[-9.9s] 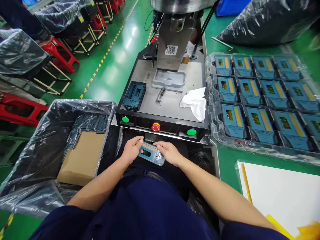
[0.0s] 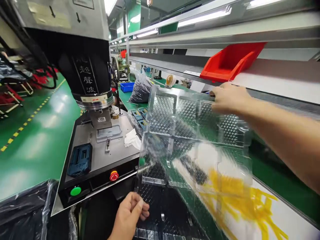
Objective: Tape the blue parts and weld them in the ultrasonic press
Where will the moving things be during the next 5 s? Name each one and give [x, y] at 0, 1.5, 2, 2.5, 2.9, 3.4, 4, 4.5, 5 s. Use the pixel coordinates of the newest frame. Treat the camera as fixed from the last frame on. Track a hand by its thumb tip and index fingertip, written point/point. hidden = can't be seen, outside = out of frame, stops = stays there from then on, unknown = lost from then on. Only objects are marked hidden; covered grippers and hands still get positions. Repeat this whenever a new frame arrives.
blue plastic housing with yellow strip: hidden [192, 169] [192, 169] [192, 169] [192, 169] [192, 169] [191, 169] [170, 138] [137, 111]
clear plastic compartment tray: [193, 170] [164, 126] [165, 128] [165, 128] [166, 127] [158, 125] stops
left hand: [143, 200]/[142, 203] [153, 137]/[153, 136] [155, 139]/[148, 138] [152, 140]/[144, 135] [152, 140]/[143, 136] [137, 186]/[130, 182] [102, 214]/[90, 204] [102, 206]/[90, 203] [101, 208]/[90, 205]

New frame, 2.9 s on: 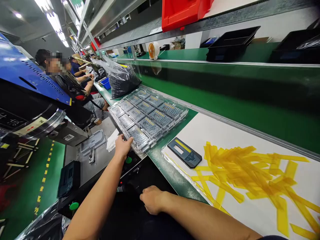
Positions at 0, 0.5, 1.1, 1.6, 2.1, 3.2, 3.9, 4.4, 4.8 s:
blue plastic housing with yellow strip: [185, 152] [185, 152] [184, 152] [144, 130] [115, 110] [118, 112] stops
clear plastic compartment tray: [147, 115] [138, 117] stops
blue plastic housing with window: [69, 178] [69, 178] [69, 178] [69, 178] [69, 178] [68, 177] outside [123, 239] [123, 228]
left hand: [133, 137]/[125, 134] [127, 188]/[125, 183] [114, 213]/[103, 206] [113, 206]/[104, 205] [112, 208]/[104, 206] [111, 211]/[100, 207] [79, 230]/[101, 216] [117, 222]/[121, 205] [115, 219]/[118, 208]
right hand: [149, 207]/[145, 204] [140, 204]/[138, 201] [188, 162]/[192, 151] [146, 141]/[149, 128] [114, 115]/[121, 109] [73, 189]/[72, 183] [91, 232]/[84, 236] [142, 197]/[139, 185] [207, 155]/[208, 150]

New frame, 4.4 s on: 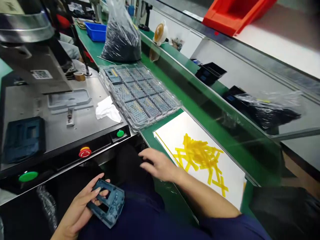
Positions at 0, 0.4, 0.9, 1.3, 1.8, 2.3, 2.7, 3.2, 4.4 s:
blue plastic housing with window: [106, 202] [102, 194] [103, 188] [104, 187] [104, 185] [102, 171] [98, 171] [101, 171] [78, 124]
yellow translucent strip: hidden hidden [186, 140] [184, 137] [181, 132] [118, 154] [95, 181] [99, 182] [72, 130]
left hand: [102, 188]/[102, 174] [96, 186]/[97, 177] [94, 185]/[97, 181] [95, 185]/[98, 180] [95, 184]/[98, 180] [90, 174]/[94, 172] [83, 177]/[89, 173] [91, 176]/[96, 170] [30, 204]/[16, 202]
right hand: [142, 165]/[137, 156] [186, 141]/[186, 138] [187, 138]/[186, 134] [184, 132]/[184, 132] [183, 125]/[184, 126] [126, 150]/[130, 148] [103, 174]/[109, 171] [105, 175]/[110, 173] [91, 131]/[83, 117]

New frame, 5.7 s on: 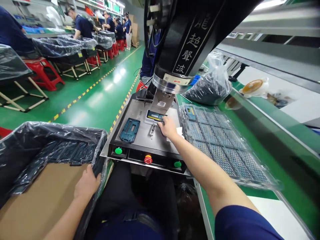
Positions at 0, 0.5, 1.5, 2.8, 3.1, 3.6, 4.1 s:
left hand: [99, 170]/[91, 166] [99, 170]/[91, 165] [121, 168]/[117, 156] [103, 166]/[93, 158] stops
right hand: [159, 122]/[160, 118] [158, 134]/[159, 123] [169, 168]/[166, 170] [233, 206]/[230, 201] [195, 175]/[191, 172] [163, 126]/[164, 122] [157, 119]/[158, 120]

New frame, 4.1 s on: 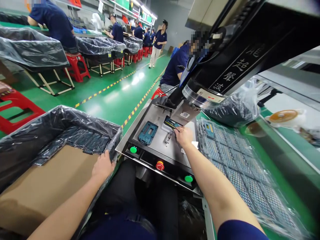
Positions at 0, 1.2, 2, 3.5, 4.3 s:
blue plastic housing with window: [174, 125] [153, 192] [156, 190] [162, 191] [219, 148]
yellow translucent strip: [170, 124] [153, 187] [157, 184] [162, 182] [225, 148]
left hand: [113, 160]/[108, 151] [149, 183]/[147, 179] [154, 172]/[151, 172] [155, 176]/[151, 168] [139, 172]/[136, 166]
right hand: [175, 129]/[175, 129] [159, 188]/[156, 188] [164, 184]/[158, 182] [168, 216]/[169, 184] [212, 149]/[226, 153]

